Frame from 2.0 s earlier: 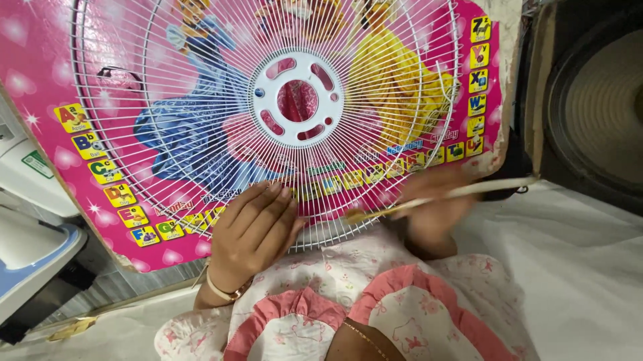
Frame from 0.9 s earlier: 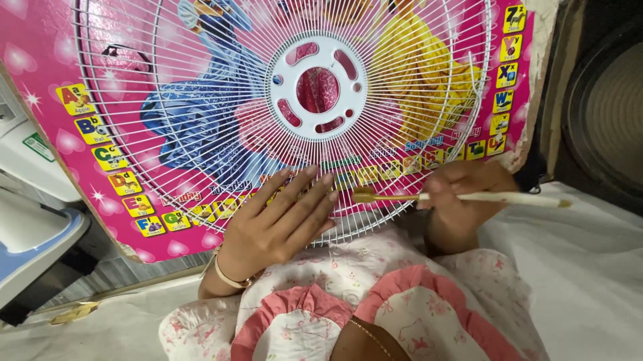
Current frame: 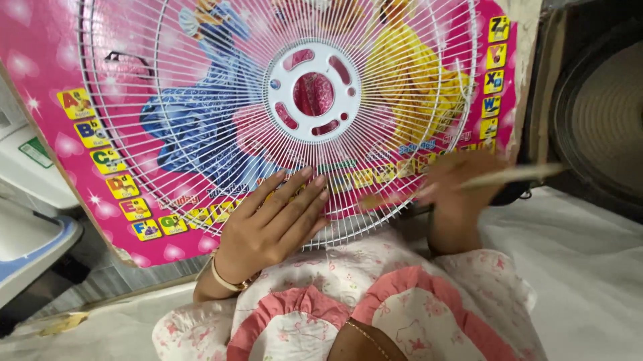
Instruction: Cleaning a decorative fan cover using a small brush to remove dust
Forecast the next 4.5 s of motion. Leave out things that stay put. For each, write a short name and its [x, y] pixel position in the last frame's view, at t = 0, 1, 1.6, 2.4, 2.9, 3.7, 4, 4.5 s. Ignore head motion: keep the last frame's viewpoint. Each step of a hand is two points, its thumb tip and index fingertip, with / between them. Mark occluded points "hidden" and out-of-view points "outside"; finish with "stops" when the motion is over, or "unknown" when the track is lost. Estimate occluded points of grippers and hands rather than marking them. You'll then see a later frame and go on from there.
white wire fan cover: [312, 93] [314, 92] [317, 97] [310, 90] [311, 87] [312, 87] [312, 77] [291, 60]
white and yellow toothbrush: [462, 183] [477, 117] outside [477, 136] [546, 35] [501, 106] [478, 131] [455, 221]
left hand: [328, 212]/[327, 186] [329, 214]/[325, 188] [330, 215]/[326, 190] [325, 213]/[323, 189] [328, 212]/[326, 186] [327, 250]/[329, 197] [303, 237]/[293, 193] [280, 204]/[248, 167]
right hand: [493, 159]/[481, 155] [455, 99]/[468, 114] [511, 15]/[517, 16] [439, 132]/[456, 140] [505, 40]/[526, 32] [484, 117]/[471, 92] [442, 136]/[455, 121] [465, 239]/[435, 206]

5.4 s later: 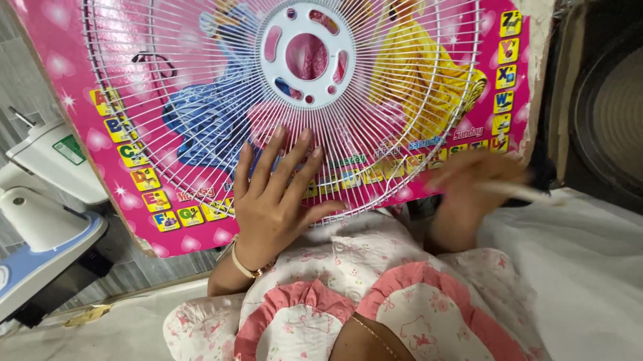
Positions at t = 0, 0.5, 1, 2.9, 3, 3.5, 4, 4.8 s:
white wire fan cover: [306, 57] [305, 59] [309, 69] [311, 87] [315, 90] [311, 91] [313, 88] [316, 85]
white and yellow toothbrush: [482, 186] [537, 110] [460, 158] [493, 180] [510, 187] [428, 215] [427, 187] [418, 185]
left hand: [349, 201]/[320, 147] [347, 200]/[323, 151] [312, 199]/[300, 165] [337, 219]/[312, 160] [339, 219]/[313, 159] [336, 218]/[308, 160] [337, 215]/[308, 160] [339, 213]/[306, 154]
right hand: [446, 170]/[454, 178] [543, 120]/[519, 89] [424, 156]/[440, 139] [478, 161]/[480, 181] [534, 179]/[518, 186] [431, 206]/[449, 207] [443, 175]/[432, 178] [406, 186]/[411, 188]

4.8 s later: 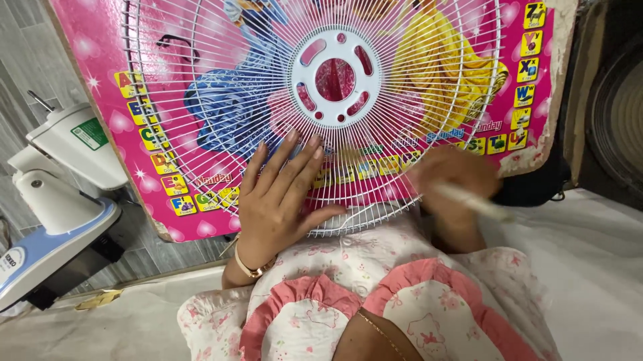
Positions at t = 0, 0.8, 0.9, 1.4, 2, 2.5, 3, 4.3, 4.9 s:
white and yellow toothbrush: [432, 185] [451, 163] [464, 176] [455, 175] [529, 147] [553, 165] [483, 175] [444, 185] [563, 113]
left hand: [352, 210]/[321, 150] [351, 206]/[321, 150] [350, 209]/[322, 152] [348, 206]/[323, 154] [337, 225]/[323, 220] [317, 216]/[294, 216] [353, 210]/[333, 153] [339, 202]/[336, 175] [339, 202]/[335, 172]
right hand: [420, 186]/[425, 188] [463, 134]/[471, 149] [459, 160]/[466, 164] [496, 192]/[445, 173] [543, 128]/[551, 142] [577, 157]/[560, 156] [494, 170]/[467, 182] [480, 168]/[456, 173] [558, 108]/[540, 111]

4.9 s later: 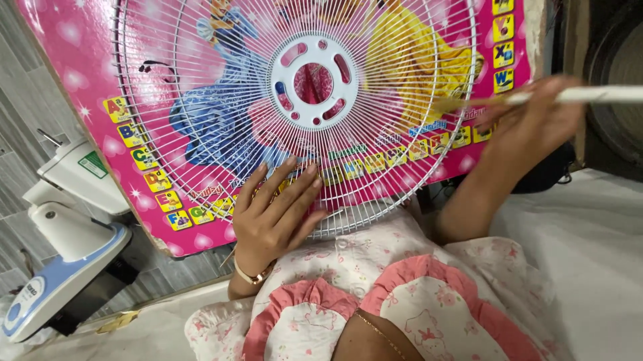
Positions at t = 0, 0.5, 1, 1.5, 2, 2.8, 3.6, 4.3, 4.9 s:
white wire fan cover: [312, 83] [309, 82] [311, 83] [315, 82] [310, 81] [313, 81] [294, 75] stops
white and yellow toothbrush: [543, 97] [438, 155] [425, 170] [497, 102] [414, 148] [514, 88] [447, 164] [435, 166] [450, 143]
left hand: [328, 206]/[320, 177] [323, 205]/[316, 178] [325, 204]/[316, 177] [327, 204]/[320, 177] [322, 206]/[319, 181] [330, 222]/[299, 224] [345, 200]/[314, 154] [349, 204]/[319, 145] [348, 202]/[319, 148]
right hand: [537, 93]/[520, 98] [476, 154]/[432, 152] [406, 154]/[432, 150] [470, 99]/[504, 84] [437, 125]/[444, 123] [489, 73]/[513, 77] [459, 164]/[432, 163] [462, 147]/[440, 158] [462, 125]/[452, 127]

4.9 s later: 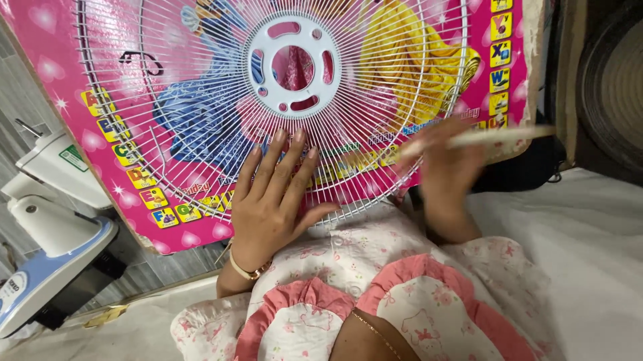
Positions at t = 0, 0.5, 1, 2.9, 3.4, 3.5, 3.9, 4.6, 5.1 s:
white wire fan cover: [292, 68] [295, 71] [298, 67] [300, 65] [300, 64] [300, 64] [303, 61] [303, 65] [308, 39]
white and yellow toothbrush: [450, 142] [504, 97] [442, 135] [437, 183] [450, 152] [444, 140] [400, 197] [499, 117] [476, 114]
left hand: [345, 203]/[315, 147] [344, 206]/[315, 152] [332, 196]/[312, 162] [316, 208]/[312, 194] [317, 207]/[313, 193] [317, 207]/[313, 192] [319, 205]/[314, 191] [339, 218]/[313, 160] [296, 210]/[297, 139]
right hand: [463, 124]/[452, 126] [502, 88]/[483, 103] [447, 112]/[484, 96] [430, 140]/[441, 154] [459, 126]/[463, 132] [451, 136]/[442, 147] [400, 196]/[410, 200] [531, 124]/[519, 110] [490, 157]/[469, 106]

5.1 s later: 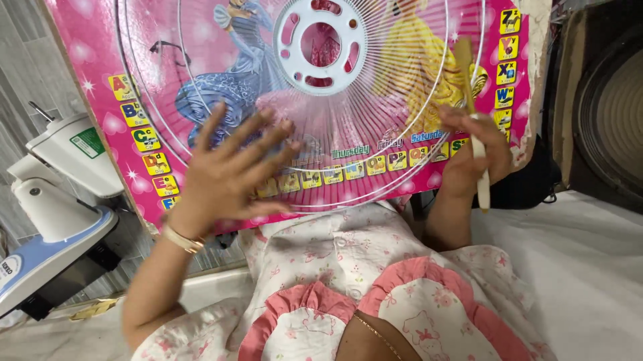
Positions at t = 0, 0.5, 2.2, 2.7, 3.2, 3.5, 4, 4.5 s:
white wire fan cover: [320, 45] [303, 42] [305, 44] [302, 42] [308, 43] stops
white and yellow toothbrush: [474, 125] [405, 202] [407, 206] [450, 169] [483, 149] [448, 158] [395, 172] [478, 75]
left hand: [298, 208]/[303, 139] [333, 183]/[304, 134] [341, 186]/[307, 133] stops
right hand: [487, 166]/[467, 118] [392, 209]/[389, 204] [419, 178]/[425, 191] [460, 147]/[456, 153] [489, 138]/[484, 156] [436, 142]/[434, 153] [426, 160]/[420, 158] [466, 84]/[464, 101]

